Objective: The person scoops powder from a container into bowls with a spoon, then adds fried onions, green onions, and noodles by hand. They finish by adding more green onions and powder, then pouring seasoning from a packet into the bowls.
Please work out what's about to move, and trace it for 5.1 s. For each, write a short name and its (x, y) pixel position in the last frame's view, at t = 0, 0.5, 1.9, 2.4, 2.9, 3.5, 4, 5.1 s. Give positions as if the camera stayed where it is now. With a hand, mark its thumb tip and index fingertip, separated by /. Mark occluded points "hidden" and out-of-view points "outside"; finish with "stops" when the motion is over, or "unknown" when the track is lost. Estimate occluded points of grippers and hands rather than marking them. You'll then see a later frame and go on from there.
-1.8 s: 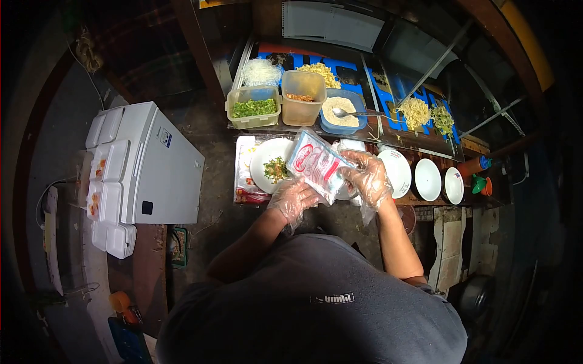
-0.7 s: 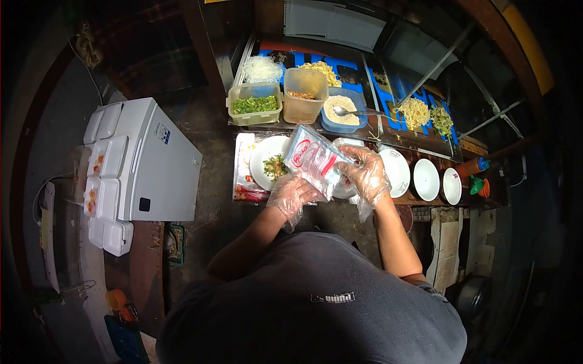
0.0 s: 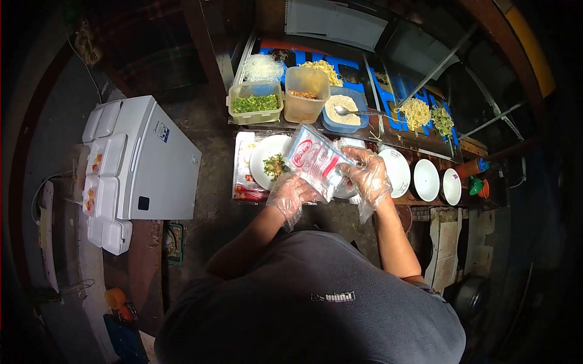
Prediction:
Sasa seasoning packet: (316, 161) (332, 162) (425, 100) (410, 89) (407, 95) stops
left hand: (296, 169)/(305, 175) (307, 171)/(310, 169) (406, 96)/(402, 84) (405, 88)/(398, 85) (401, 80)/(399, 74) (386, 102)/(388, 90) (336, 128)/(337, 118) (326, 148)/(329, 141)
right hand: (341, 167)/(342, 152) (354, 181)/(357, 168) (422, 126)/(423, 126) (408, 114)/(409, 112) (404, 121)/(411, 115) (406, 137)/(416, 123) (381, 143)/(389, 129) (365, 160)/(369, 146)

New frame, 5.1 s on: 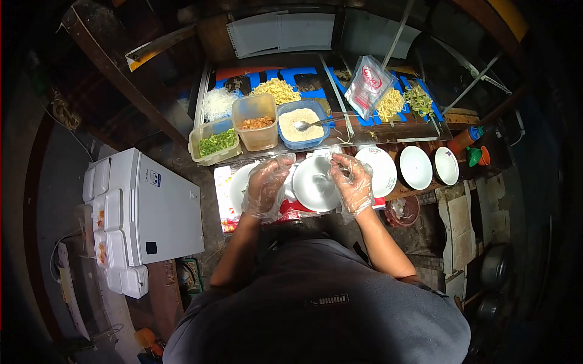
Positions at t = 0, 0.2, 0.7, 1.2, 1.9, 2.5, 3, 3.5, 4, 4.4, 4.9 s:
left hand: (286, 172)/(289, 163) (293, 173)/(294, 164) (302, 181)/(305, 172) (306, 188)/(309, 179) (308, 192)/(311, 184) (300, 196)/(304, 191) (294, 208)/(300, 193) (290, 205)/(294, 197) (258, 205)/(260, 194) (228, 195)/(230, 187) (228, 197)/(229, 189)
right hand: (331, 172)/(333, 156) (331, 173)/(334, 157) (331, 178)/(331, 162) (330, 182)/(330, 167) (330, 185)/(330, 170) (319, 187)/(319, 172) (313, 191)/(312, 176) (311, 195)/(311, 179) (287, 202)/(287, 186) (274, 208)/(277, 192) (269, 213)/(274, 194)

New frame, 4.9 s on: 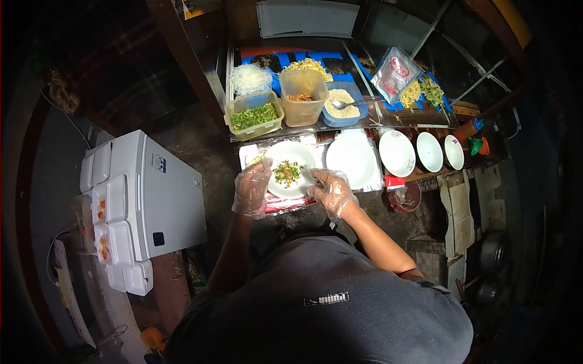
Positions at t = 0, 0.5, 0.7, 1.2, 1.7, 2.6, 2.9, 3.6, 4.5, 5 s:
left hand: (268, 173)/(268, 165) (266, 171)/(266, 163) (267, 169)/(266, 162) (269, 161)/(268, 153) (290, 155)/(288, 146) (337, 139)/(338, 119) (337, 136)/(335, 116) (330, 138)/(332, 118) stops
right hand: (310, 190)/(312, 171) (309, 191)/(311, 173) (312, 189)/(314, 172) (323, 174)/(320, 157) (343, 158)/(339, 145) (371, 101)/(367, 99) (367, 100)/(364, 97) (375, 101)/(371, 99) (373, 96)/(368, 96) (372, 95)/(365, 97)

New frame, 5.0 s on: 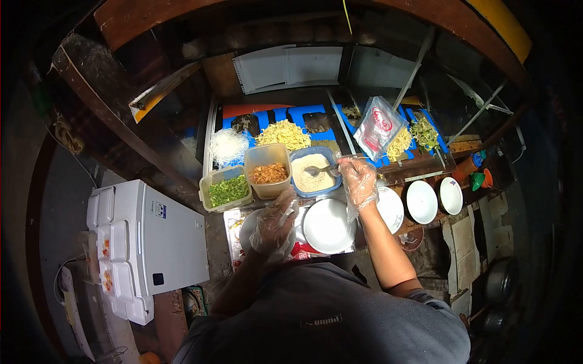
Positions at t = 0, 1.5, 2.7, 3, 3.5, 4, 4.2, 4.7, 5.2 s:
left hand: (294, 214)/(294, 196) (293, 217)/(293, 196) (296, 218)/(296, 198) (298, 218)/(299, 199) (301, 217)/(302, 198) (300, 214)/(299, 194) (298, 215)/(299, 195) (295, 216)/(295, 195) (282, 230)/(282, 211)
right hand: (344, 163)/(338, 164) (344, 170)/(348, 161) (360, 185)/(373, 163) (353, 197)/(361, 177) (347, 202)/(352, 183) (354, 174)/(357, 162) (350, 168)/(350, 163) (353, 165)/(353, 159) (379, 165)/(389, 151)

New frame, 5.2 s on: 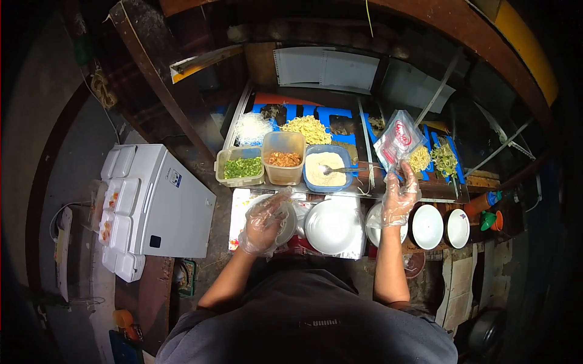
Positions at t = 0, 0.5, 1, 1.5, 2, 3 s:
left hand: (283, 214)/(287, 195) (283, 212)/(288, 195) (299, 210)/(302, 189) (303, 209)/(306, 185) (304, 205)/(307, 183) (298, 204)/(303, 190)
right hand: (390, 174)/(402, 162) (361, 185)/(373, 168) (370, 185)/(386, 172) (353, 170)/(353, 169) (351, 166)/(350, 162) (361, 159)/(361, 157)

